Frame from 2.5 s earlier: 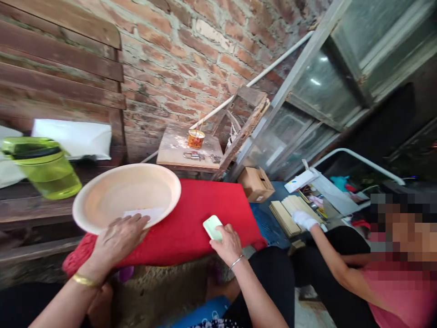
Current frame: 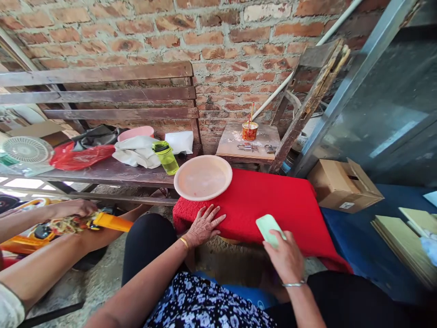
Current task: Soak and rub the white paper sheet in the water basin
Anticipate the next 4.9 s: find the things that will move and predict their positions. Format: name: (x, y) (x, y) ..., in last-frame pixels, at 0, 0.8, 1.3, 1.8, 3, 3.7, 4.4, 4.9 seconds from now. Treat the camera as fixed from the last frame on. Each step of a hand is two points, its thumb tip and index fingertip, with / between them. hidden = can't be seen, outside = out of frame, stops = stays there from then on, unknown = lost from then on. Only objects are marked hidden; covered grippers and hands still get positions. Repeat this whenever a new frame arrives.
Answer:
light green scrub brush: (270, 230) (315, 243) (279, 236) (289, 237) (287, 236) (287, 236) (273, 234) (308, 246)
left hand: (220, 233)/(225, 215) (221, 233)/(227, 216) (224, 234)/(226, 216) (256, 235)/(256, 232) (252, 244)/(246, 243) (254, 232)/(253, 234) (243, 263)/(238, 264) (227, 263)/(231, 254)
right hand: (269, 243)/(270, 233) (303, 247)/(311, 242) (276, 247)/(280, 238) (283, 239)/(289, 237) (281, 240)/(286, 237) (281, 241)/(285, 237) (264, 240)/(271, 234) (296, 251)/(306, 246)

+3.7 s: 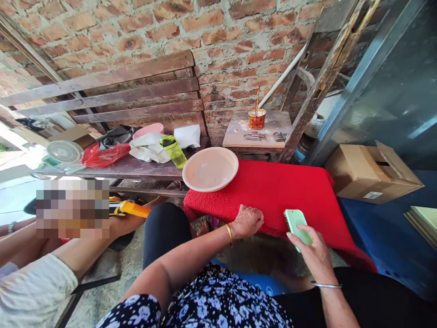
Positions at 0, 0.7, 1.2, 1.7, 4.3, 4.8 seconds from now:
light green scrub brush: (298, 227) (282, 224) (321, 238) (263, 214) (273, 194) (273, 195)
left hand: (262, 222)/(261, 224) (251, 251)/(246, 252) (235, 250)/(239, 242) (231, 238)/(242, 237) unknown
right hand: (290, 231)/(296, 227) (272, 230)/(280, 224) (307, 241)/(319, 237) (261, 229)/(265, 217) (269, 205)/(273, 199) (269, 206)/(273, 198)

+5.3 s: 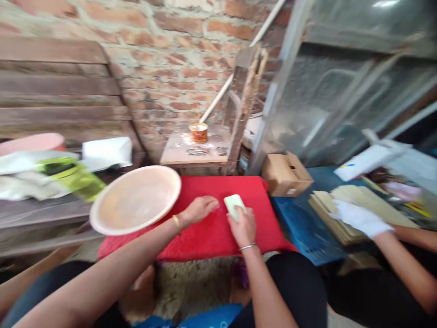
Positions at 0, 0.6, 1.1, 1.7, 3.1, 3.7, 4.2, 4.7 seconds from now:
light green scrub brush: (235, 206) (254, 207) (350, 234) (206, 216) (232, 196) (190, 183) (276, 184) (271, 192)
left hand: (216, 202)/(217, 206) (182, 224)/(186, 214) (182, 226)/(187, 220) (178, 221)/(181, 209) (176, 222)/(185, 211) (174, 224)/(183, 214) stops
right hand: (229, 215)/(233, 208) (247, 213)/(250, 207) (345, 226)/(354, 224) (203, 230)/(207, 220) (231, 206)/(234, 200) (188, 193)/(190, 187) (272, 184)/(275, 186) (269, 190)/(271, 193)

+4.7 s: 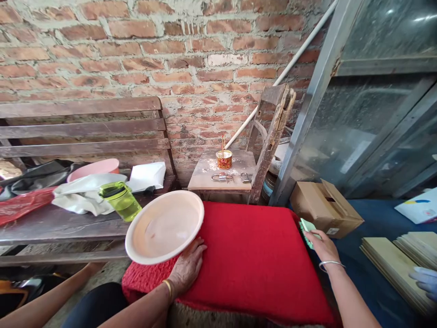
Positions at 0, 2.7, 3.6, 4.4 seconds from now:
light green scrub brush: (309, 232) (265, 233) (213, 239) (236, 261)
left hand: (197, 256)/(206, 248) (205, 257)/(210, 251) (184, 294)/(193, 285) unknown
right hand: (306, 229)/(307, 232) (254, 239)/(261, 236) (212, 249)/(217, 242) (231, 275)/(237, 265)

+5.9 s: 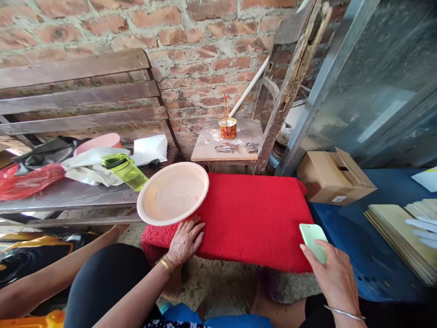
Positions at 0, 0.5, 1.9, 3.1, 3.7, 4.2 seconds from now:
light green scrub brush: (314, 242) (314, 241) (243, 235) (200, 236) (255, 239) (324, 272)
left hand: (201, 232)/(205, 224) (200, 231)/(205, 224) (200, 232)/(204, 231) (181, 236)/(188, 230) (188, 237)/(196, 233) (193, 237)/(201, 235)
right hand: (304, 246)/(313, 243) (306, 247)/(310, 240) (243, 251)/(247, 241) (191, 250)/(198, 234) (252, 259)/(256, 248) (314, 278)/(319, 269)

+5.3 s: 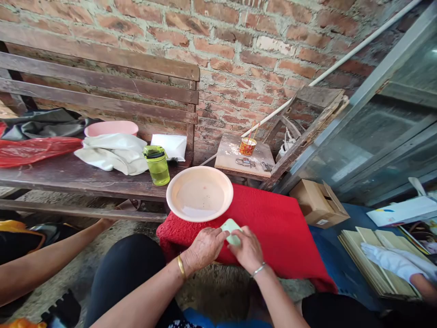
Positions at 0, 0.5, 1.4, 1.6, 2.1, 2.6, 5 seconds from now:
light green scrub brush: (231, 231) (315, 238) (274, 220) (240, 226) (301, 237) (300, 237) (338, 261)
right hand: (236, 243)/(235, 235) (306, 238)/(311, 237) (272, 229)/(273, 223) (245, 237)/(243, 230) (297, 242)/(301, 239) (296, 243)/(299, 238) (340, 259)/(336, 259)

